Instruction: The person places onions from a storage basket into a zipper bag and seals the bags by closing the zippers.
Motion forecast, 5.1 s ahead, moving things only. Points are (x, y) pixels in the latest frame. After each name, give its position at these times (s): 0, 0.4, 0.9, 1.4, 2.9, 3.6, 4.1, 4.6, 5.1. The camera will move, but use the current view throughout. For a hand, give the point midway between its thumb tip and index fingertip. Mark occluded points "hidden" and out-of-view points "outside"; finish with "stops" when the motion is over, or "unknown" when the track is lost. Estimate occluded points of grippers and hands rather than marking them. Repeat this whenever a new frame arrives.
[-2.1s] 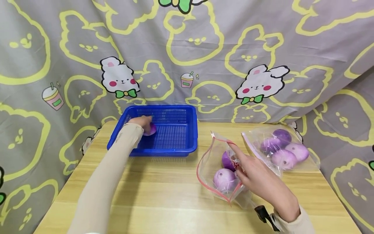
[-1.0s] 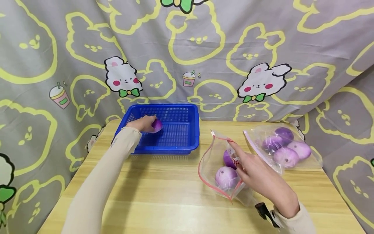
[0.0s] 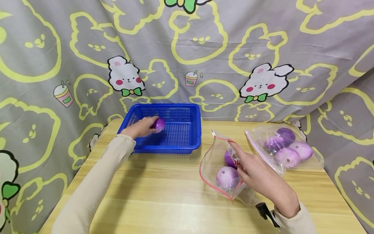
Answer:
purple onion: (158, 125) (162, 125) (165, 129) (165, 130) (207, 164) (213, 169) (210, 170) (215, 183) (213, 208)
clear bag with red zipper: (227, 170) (227, 171) (227, 171) (228, 170) (228, 170) (228, 175) (225, 176) (226, 180) (224, 199)
left hand: (158, 124) (161, 125) (164, 129) (165, 130) (206, 168) (212, 173) (208, 171) (216, 182) (203, 179)
right hand: (234, 154) (234, 154) (234, 154) (234, 153) (233, 153) (230, 154) (228, 156) (231, 158) (230, 172)

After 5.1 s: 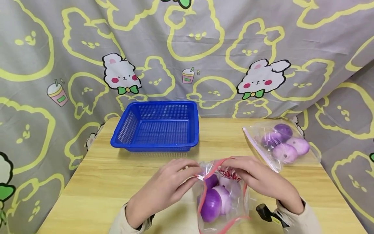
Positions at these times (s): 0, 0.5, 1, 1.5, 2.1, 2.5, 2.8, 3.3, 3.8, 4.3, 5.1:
purple onion: (211, 205) (207, 192) (206, 178) (211, 175) (207, 176) hidden hidden hidden (202, 177) (203, 177) (206, 177)
clear bag with red zipper: (222, 196) (206, 184) (212, 177) (216, 175) (214, 176) stops
left hand: (200, 176) (180, 156) (164, 151) (173, 156) (183, 153) (183, 159) (184, 158) (184, 158) (184, 157) stops
right hand: (228, 169) (237, 183) (259, 160) (262, 154) (205, 159) (179, 156) (182, 156) (185, 154) (191, 153) (195, 153) (209, 153)

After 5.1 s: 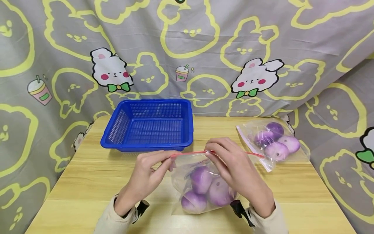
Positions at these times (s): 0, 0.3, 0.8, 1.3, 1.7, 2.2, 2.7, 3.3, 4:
purple onion: (202, 179) (200, 178) (201, 173) (202, 172) (202, 171) (204, 169) (204, 168) (205, 167) (224, 165)
clear bag with red zipper: (210, 180) (210, 179) (209, 175) (209, 174) (209, 173) (210, 172) (211, 170) (212, 169) (231, 161)
left hand: (176, 158) (176, 157) (176, 157) (174, 156) (172, 155) (171, 155) (170, 155) (169, 154) (179, 154)
right hand: (205, 154) (212, 153) (223, 151) (231, 150) (238, 148) (247, 145) (256, 144) (262, 143) (273, 130)

